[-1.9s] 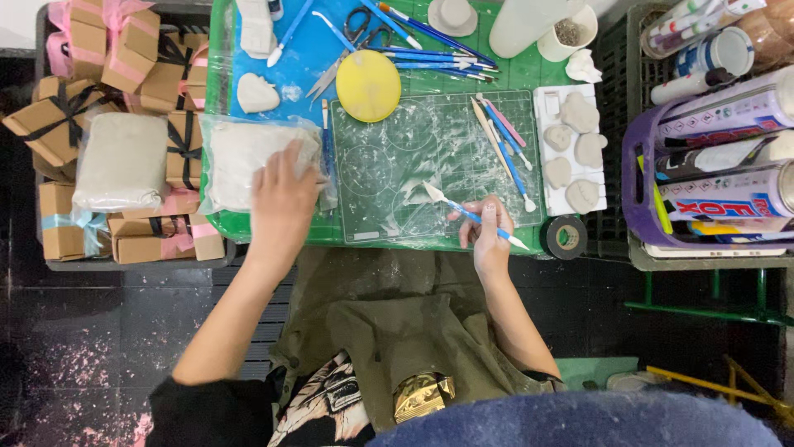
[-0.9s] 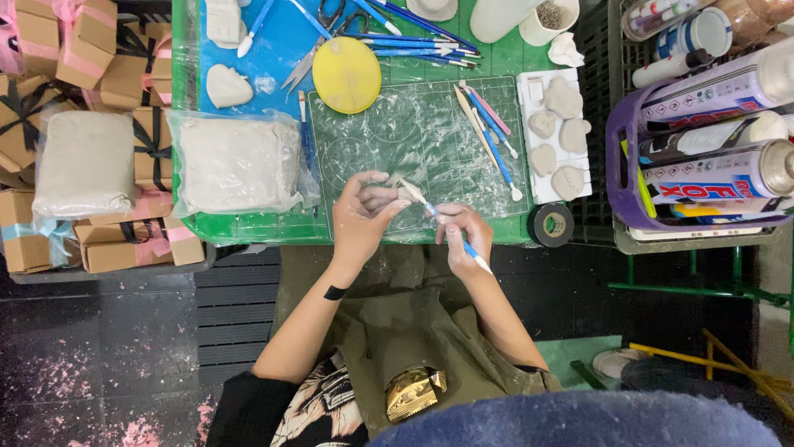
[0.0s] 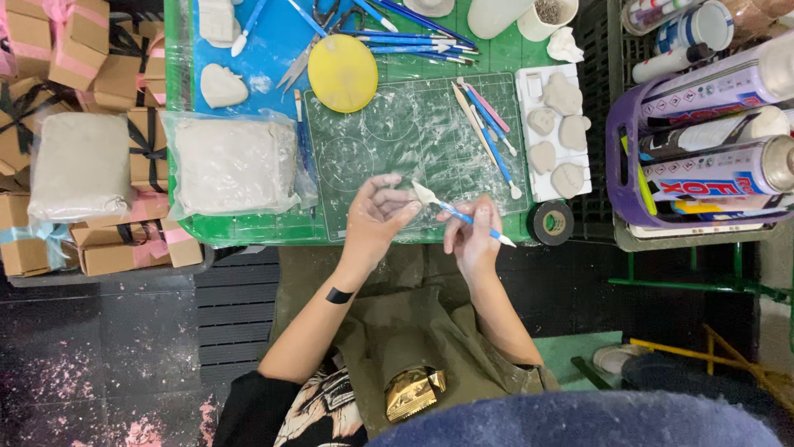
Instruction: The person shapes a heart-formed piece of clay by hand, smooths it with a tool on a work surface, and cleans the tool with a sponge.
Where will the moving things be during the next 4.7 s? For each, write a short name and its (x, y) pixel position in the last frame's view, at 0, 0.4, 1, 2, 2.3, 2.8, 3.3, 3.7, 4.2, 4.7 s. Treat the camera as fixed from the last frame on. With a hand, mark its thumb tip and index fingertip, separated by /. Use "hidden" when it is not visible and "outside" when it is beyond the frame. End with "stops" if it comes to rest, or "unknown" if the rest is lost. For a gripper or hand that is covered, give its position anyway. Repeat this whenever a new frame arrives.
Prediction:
blue sculpting tool with white blade tips: (464, 217) (466, 226) (482, 203) (498, 202) (493, 201) (447, 211) (438, 223) (453, 203) (439, 217) (455, 204)
small lump of clay: (417, 197) (417, 197) (416, 188) (414, 180) (426, 182) (410, 181) stops
left hand: (412, 208)/(396, 177) (407, 208)/(392, 180) (403, 191)/(399, 177) (414, 208)/(412, 178) (441, 218)/(430, 180) (415, 209)/(402, 178) (391, 200)/(391, 179) stops
right hand: (489, 208)/(469, 214) (483, 212)/(470, 224) (472, 199)/(473, 195) (511, 188)/(489, 195) (512, 185)/(488, 192) (436, 210)/(441, 205) (432, 227)/(435, 224) (453, 202)/(441, 200) (431, 211)/(430, 214) (448, 203)/(447, 192)

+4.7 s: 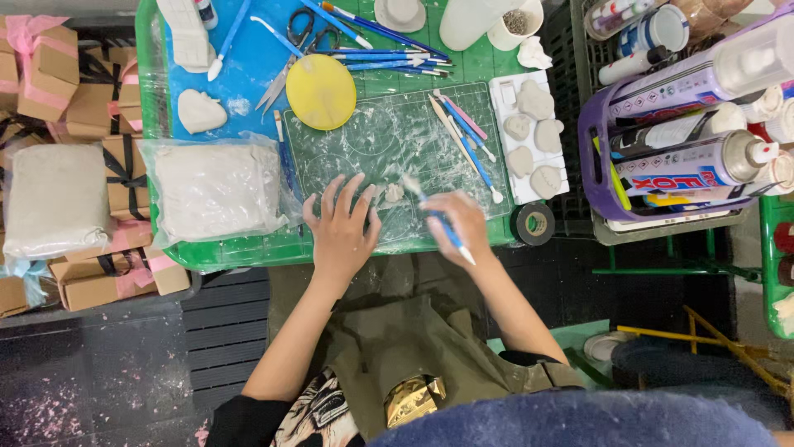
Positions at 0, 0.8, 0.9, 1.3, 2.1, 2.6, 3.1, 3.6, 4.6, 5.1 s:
blue sculpting tool with white blade tips: (438, 220) (428, 242) (438, 246) (444, 214) stops
small lump of clay: (393, 192) (395, 195) (395, 194) (401, 201) (401, 194) (395, 203) (433, 214) (454, 166) (394, 188) (394, 188)
left hand: (371, 213)/(370, 192) (406, 232)/(395, 194) (406, 229)/(396, 194) (377, 208)/(378, 182) (365, 202)/(365, 181) (360, 199)/(358, 174) (358, 199)/(350, 169) (358, 198)/(350, 168) (303, 210)/(267, 195) (262, 202)/(234, 201)
right hand: (431, 213)/(430, 203) (420, 237)/(414, 228) (429, 237)/(422, 229) (457, 203)/(432, 181) (398, 193)/(402, 185) (390, 207)/(395, 190) (418, 210)/(419, 203) (466, 163)/(455, 139) (404, 203)/(389, 178) (341, 203)/(327, 185)

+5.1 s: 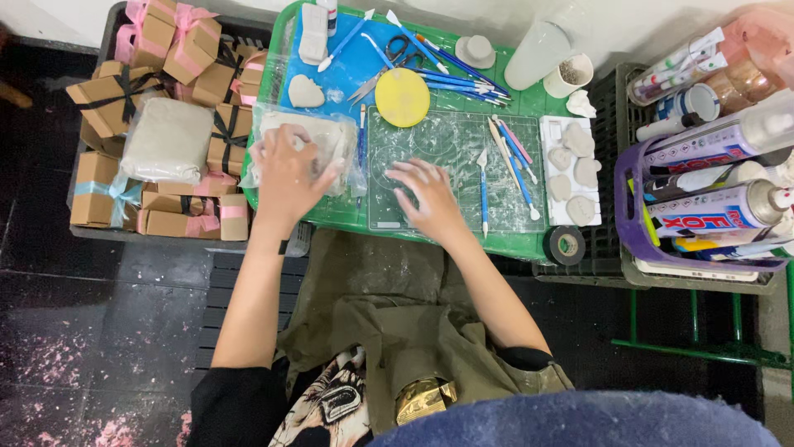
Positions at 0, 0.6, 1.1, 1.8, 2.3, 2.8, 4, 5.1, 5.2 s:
blue sculpting tool with white blade tips: (484, 194) (484, 194) (484, 194) (484, 194) (487, 194) (427, 180) (380, 126) (379, 141) (381, 144)
white clay block in opened plastic wrap: (304, 149) (310, 155) (307, 158) (316, 161) (308, 157) (314, 159) (307, 152) (306, 158) (307, 159)
left hand: (338, 166)/(316, 160) (319, 175)/(320, 172) (314, 175)/(319, 174) (337, 155)/(329, 152) (337, 151)/(328, 156) (326, 170)/(315, 161) (323, 154)/(306, 156) stops
right hand: (397, 192)/(389, 173) (365, 187)/(363, 172) (378, 181)/(376, 165) (430, 194)/(429, 177) (479, 186)/(497, 174) (429, 182)/(426, 170) (365, 145)/(359, 147) (348, 159)/(346, 160) (349, 161)/(347, 162)

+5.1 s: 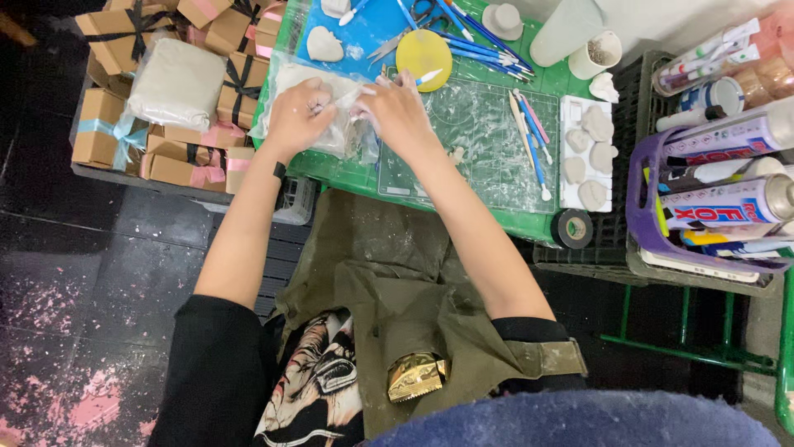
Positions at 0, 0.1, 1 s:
blue sculpting tool with white blade tips: (399, 93) (401, 96) (399, 125)
right hand: (361, 116)/(359, 117) (362, 118)/(359, 119) (366, 133)/(358, 134)

